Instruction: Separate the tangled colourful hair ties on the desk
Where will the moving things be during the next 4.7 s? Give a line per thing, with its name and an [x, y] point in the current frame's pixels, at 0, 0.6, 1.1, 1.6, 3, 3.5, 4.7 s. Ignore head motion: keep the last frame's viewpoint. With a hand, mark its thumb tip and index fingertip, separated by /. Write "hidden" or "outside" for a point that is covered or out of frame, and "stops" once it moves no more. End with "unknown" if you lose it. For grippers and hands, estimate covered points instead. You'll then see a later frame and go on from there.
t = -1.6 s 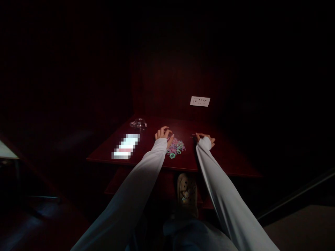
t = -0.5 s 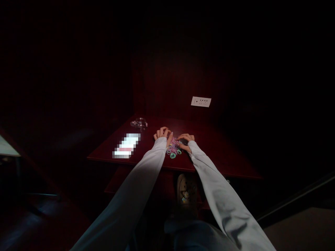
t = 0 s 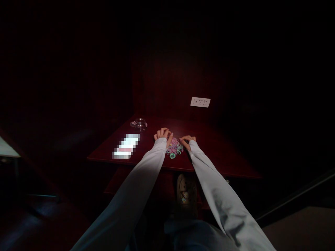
small pink hair tie: hidden [178, 141] [178, 140] [177, 138] [184, 135] [192, 138] hidden
left hand: [171, 134]/[171, 135] [171, 134]/[172, 136] [171, 135]/[172, 137] [174, 139]/[175, 140] [174, 138]/[174, 139] [173, 137]/[174, 138] [171, 140]/[174, 144]
right hand: [179, 138]/[178, 141] [176, 142]/[176, 142] [177, 138]/[178, 142] [178, 137]/[179, 140] [186, 133]/[186, 137] [192, 133]/[194, 139] [179, 137]/[177, 143]

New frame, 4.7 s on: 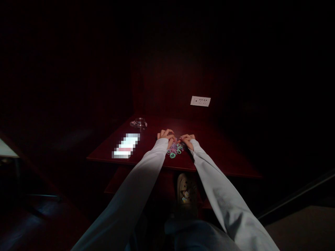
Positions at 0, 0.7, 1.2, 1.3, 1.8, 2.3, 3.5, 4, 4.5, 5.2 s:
small pink hair tie: hidden [177, 141] [176, 140] [176, 139] [177, 137] [177, 137] [193, 137] [192, 138] hidden hidden
left hand: [171, 139]/[175, 143] [171, 139]/[175, 142] [171, 139]/[174, 140] [172, 139]/[174, 140] [177, 142]/[176, 140] [176, 140]/[176, 142] [175, 139]/[177, 139] [172, 135]/[176, 136] [169, 132]/[171, 134] [169, 132]/[171, 135]
right hand: [180, 137]/[178, 143] [174, 145]/[174, 144] [175, 141]/[175, 141] [176, 140]/[176, 140] [177, 138]/[177, 138] [177, 137]/[177, 138] [194, 133]/[195, 137] [203, 131]/[198, 134] [180, 133]/[176, 140] [175, 140]/[173, 145]

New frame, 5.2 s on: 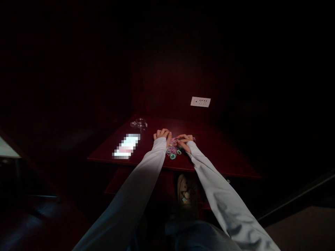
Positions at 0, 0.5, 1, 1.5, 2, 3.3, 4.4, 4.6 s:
small pink hair tie: hidden hidden [175, 141] [178, 137] [177, 137] [177, 137] [193, 138] [191, 138]
left hand: [170, 133]/[171, 135] [170, 134]/[172, 135] [171, 134]/[173, 136] [177, 142]/[176, 135] [177, 141]/[176, 143] [176, 142]/[176, 143] [172, 137]/[173, 139] [169, 135]/[170, 137]
right hand: [175, 141]/[174, 146] [170, 148]/[172, 147] [174, 140]/[174, 141] [177, 135]/[178, 138] [178, 136]/[178, 139] [178, 135]/[178, 139] [195, 135]/[196, 139] [199, 133]/[197, 136]

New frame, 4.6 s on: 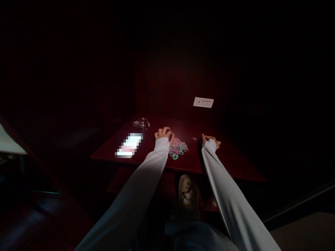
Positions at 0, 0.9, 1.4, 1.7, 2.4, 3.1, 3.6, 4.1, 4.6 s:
left hand: [172, 135]/[173, 137] [172, 134]/[174, 136] [172, 134]/[174, 136] [173, 134]/[174, 137] [181, 144]/[179, 142] stops
right hand: [202, 133]/[200, 137] [180, 143]/[179, 153] [175, 148]/[177, 150] [175, 148]/[177, 150] [179, 139]/[180, 143] [179, 139]/[182, 142] [181, 136]/[182, 138] stops

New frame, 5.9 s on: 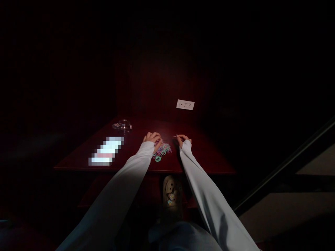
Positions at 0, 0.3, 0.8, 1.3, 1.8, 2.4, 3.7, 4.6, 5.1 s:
left hand: [161, 141]/[161, 142] [159, 140]/[160, 141] [157, 138]/[158, 139] [153, 135]/[155, 138] [153, 134]/[155, 138] [155, 136]/[157, 139] [156, 136]/[157, 140] [161, 142]/[161, 145] [162, 142]/[161, 146]
right hand: [178, 134]/[177, 138] [183, 137]/[182, 139] [182, 138]/[182, 139] [185, 135]/[181, 138] [164, 138]/[160, 148] [157, 148]/[158, 150] [160, 151]/[159, 149] [161, 144]/[161, 143] [161, 144]/[161, 143]

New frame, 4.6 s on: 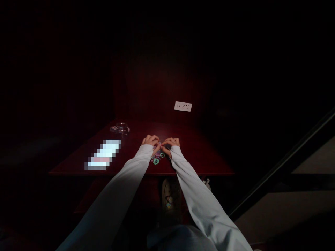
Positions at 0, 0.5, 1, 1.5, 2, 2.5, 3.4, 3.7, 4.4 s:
right hand: [159, 145]/[159, 145] [159, 145]/[159, 145] [158, 144]/[159, 146] [160, 144]/[158, 145] [164, 139]/[161, 146] stops

